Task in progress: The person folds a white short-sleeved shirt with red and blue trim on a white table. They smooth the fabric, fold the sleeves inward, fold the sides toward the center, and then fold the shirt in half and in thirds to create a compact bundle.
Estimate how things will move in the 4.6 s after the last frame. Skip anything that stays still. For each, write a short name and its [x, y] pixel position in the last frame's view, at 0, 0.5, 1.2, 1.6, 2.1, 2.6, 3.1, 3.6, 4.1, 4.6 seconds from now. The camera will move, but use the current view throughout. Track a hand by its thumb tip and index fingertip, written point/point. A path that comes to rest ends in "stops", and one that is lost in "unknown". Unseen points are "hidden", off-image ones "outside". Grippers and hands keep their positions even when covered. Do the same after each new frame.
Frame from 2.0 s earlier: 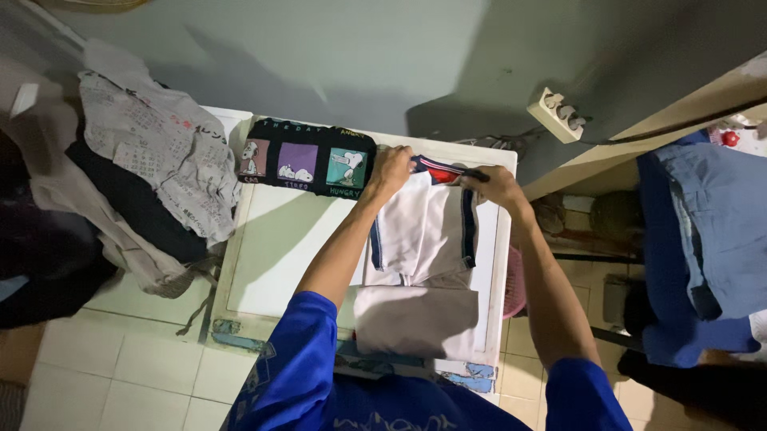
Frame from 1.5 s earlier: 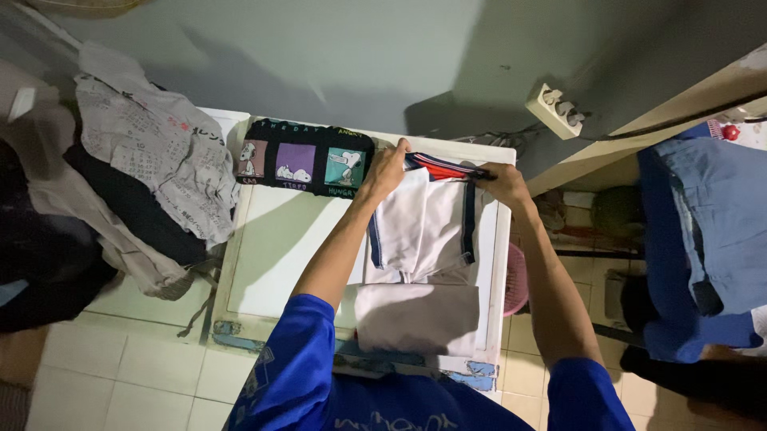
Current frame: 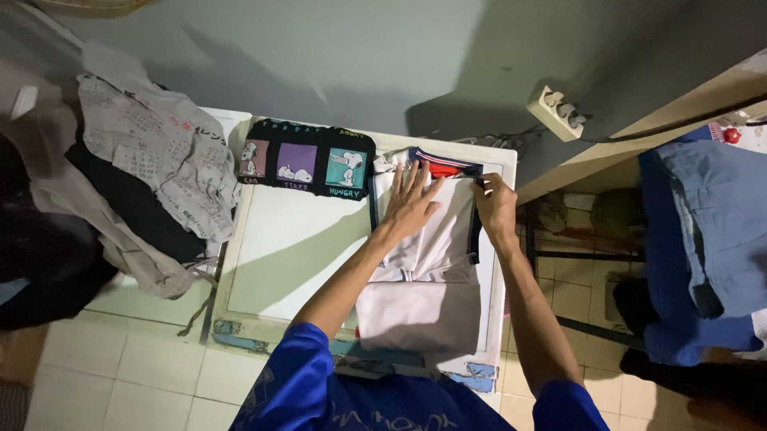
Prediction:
white shirt with red and blue trim: [423, 251] [422, 250] [425, 252] [420, 249] [418, 251] [418, 253] [420, 251] [419, 267] [414, 263] [418, 255]
left hand: [440, 204]/[443, 175] [453, 253]/[466, 220] [424, 214]/[423, 184] [411, 209]/[417, 182] [389, 189]/[390, 173] [387, 192]/[388, 173] [414, 324]/[415, 305] [405, 354]/[417, 316] [395, 334]/[401, 322] [370, 323]/[371, 312]
right hand: [475, 184]/[482, 176] [470, 247]/[485, 230] [442, 230]/[445, 213] [426, 216]/[432, 192] [402, 181]/[396, 158] [397, 182]/[400, 158] [442, 300]/[437, 281] [424, 340]/[428, 308] [438, 358]/[427, 331] [458, 343]/[452, 325]

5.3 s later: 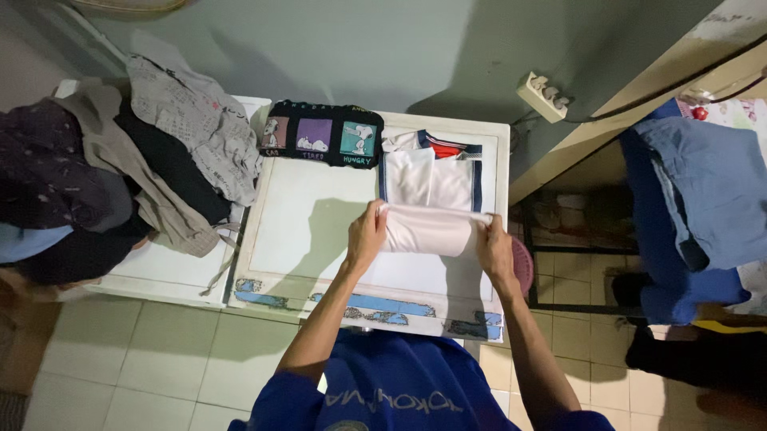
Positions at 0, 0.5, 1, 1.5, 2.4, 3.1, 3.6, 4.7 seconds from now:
white shirt with red and blue trim: [431, 198] [433, 194] [436, 194] [427, 203] [382, 225] stops
left hand: [385, 212]/[381, 204] [391, 209]/[383, 196] [428, 217]/[432, 197] [420, 234]/[424, 210] [379, 253]/[381, 228] [379, 249]/[380, 225] [378, 247]/[382, 222] [364, 252]/[363, 226]
right hand: [480, 223]/[485, 222] [472, 218]/[482, 219] [459, 217]/[467, 196] [436, 234]/[441, 210] [394, 250]/[398, 226] [392, 246]/[398, 224] [402, 242]/[402, 226] [394, 251]/[400, 229]

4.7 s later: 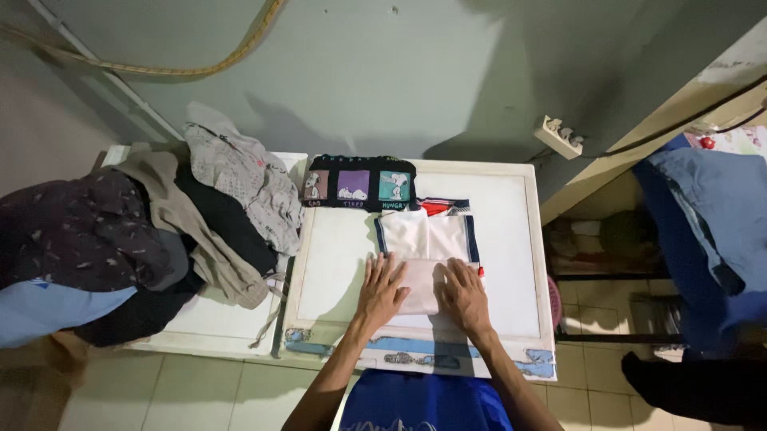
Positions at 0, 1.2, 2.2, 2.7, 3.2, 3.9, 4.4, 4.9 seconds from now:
left hand: [408, 290]/[405, 264] [389, 295]/[377, 269] [389, 292]/[381, 263] [395, 273]/[392, 255] [389, 271]/[383, 257] [388, 269]/[384, 270] [383, 273]/[377, 256] [409, 281]/[407, 257]
right hand: [439, 287]/[444, 265] [451, 291]/[459, 269] [440, 282]/[442, 259] [483, 277]/[483, 267] [486, 271]/[487, 262] [481, 272]/[486, 269] [480, 273]/[487, 275] [444, 280]/[448, 263]

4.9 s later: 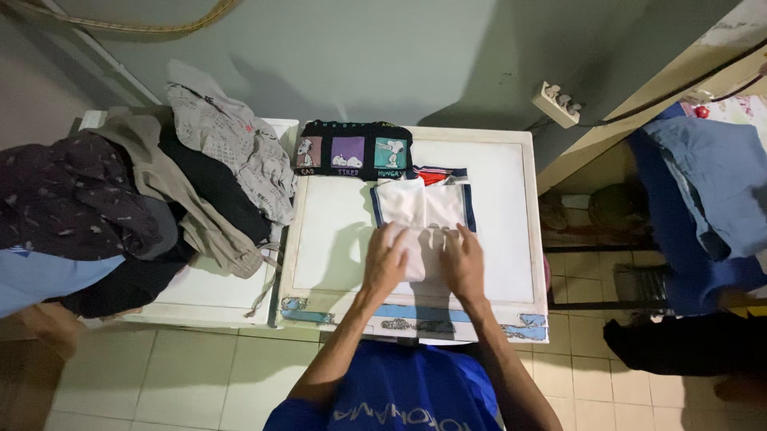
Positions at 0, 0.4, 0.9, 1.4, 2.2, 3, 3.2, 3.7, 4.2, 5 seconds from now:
white shirt with red and blue trim: [424, 225] [426, 224] [426, 222] [429, 219] [432, 221] [431, 221] [430, 226] [425, 239] stops
left hand: [408, 251]/[406, 227] [416, 254]/[406, 227] [416, 254]/[407, 224] [418, 252]/[411, 221] [409, 196]/[409, 184] [424, 209]/[424, 203] [426, 222]/[428, 212] [420, 244]/[423, 229] [397, 215]/[398, 197] [390, 203]/[387, 199]
right hand: [444, 250]/[447, 232] [435, 249]/[448, 224] [437, 247]/[448, 222] [439, 246]/[451, 221] [430, 188]/[429, 166] [449, 197]/[453, 182] [457, 221]/[460, 202] [445, 238]/[450, 225] [423, 219]/[419, 211] [414, 199]/[413, 195]

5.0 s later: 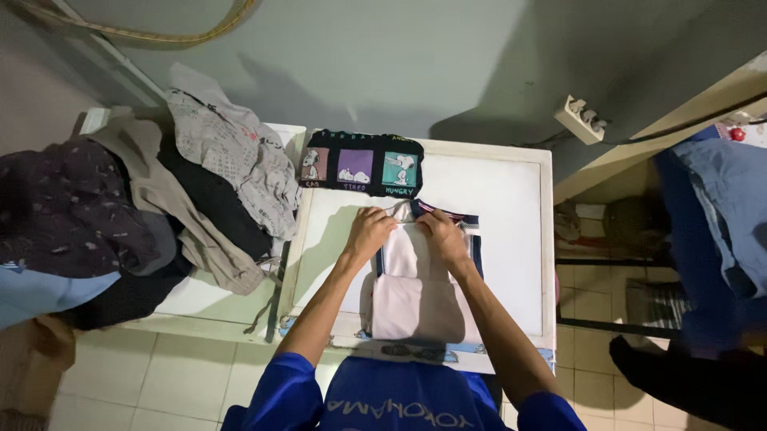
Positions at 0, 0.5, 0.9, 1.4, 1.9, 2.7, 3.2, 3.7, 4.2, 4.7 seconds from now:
left hand: [396, 228]/[393, 224] [421, 238]/[425, 228] [446, 235]/[446, 229] [447, 230]/[444, 226] [420, 217]/[419, 203] [420, 281]/[417, 282] [409, 354]/[418, 305] [403, 336]/[407, 315] [386, 329]/[388, 309] [385, 278]/[379, 270]
right hand: [421, 227]/[420, 223] [458, 237]/[457, 226] [467, 239]/[466, 234] [471, 232]/[474, 226] [469, 226]/[477, 214] [456, 277]/[453, 270] [438, 335]/[435, 308] [455, 357]/[451, 324] [472, 333]/[469, 313] [475, 287]/[483, 285]

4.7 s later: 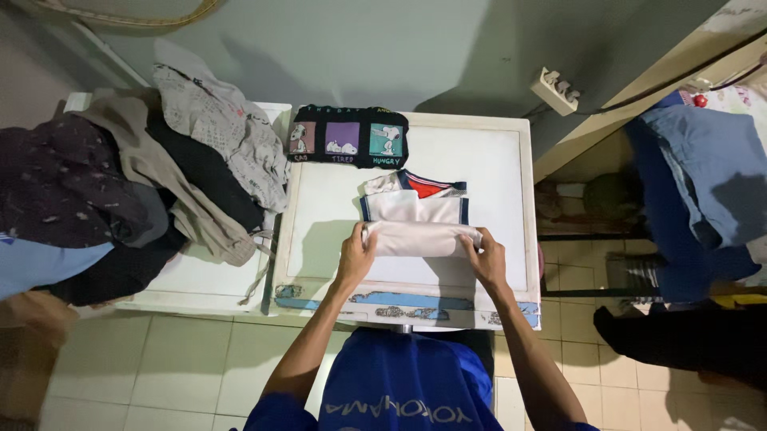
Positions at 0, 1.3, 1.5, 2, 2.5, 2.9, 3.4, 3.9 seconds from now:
white shirt with red and blue trim: [416, 215] [418, 210] [420, 214] [403, 239] [399, 247] [404, 243] stops
left hand: [375, 234]/[369, 228] [412, 226]/[408, 201] [399, 231]/[392, 204] [396, 279]/[375, 258] [412, 240]/[410, 232] [434, 208]/[432, 208] stops
right hand: [462, 236]/[470, 235] [428, 223]/[433, 201] [451, 226]/[459, 203] [437, 229]/[451, 207] [437, 226]/[445, 210] [443, 213]/[447, 207] stops

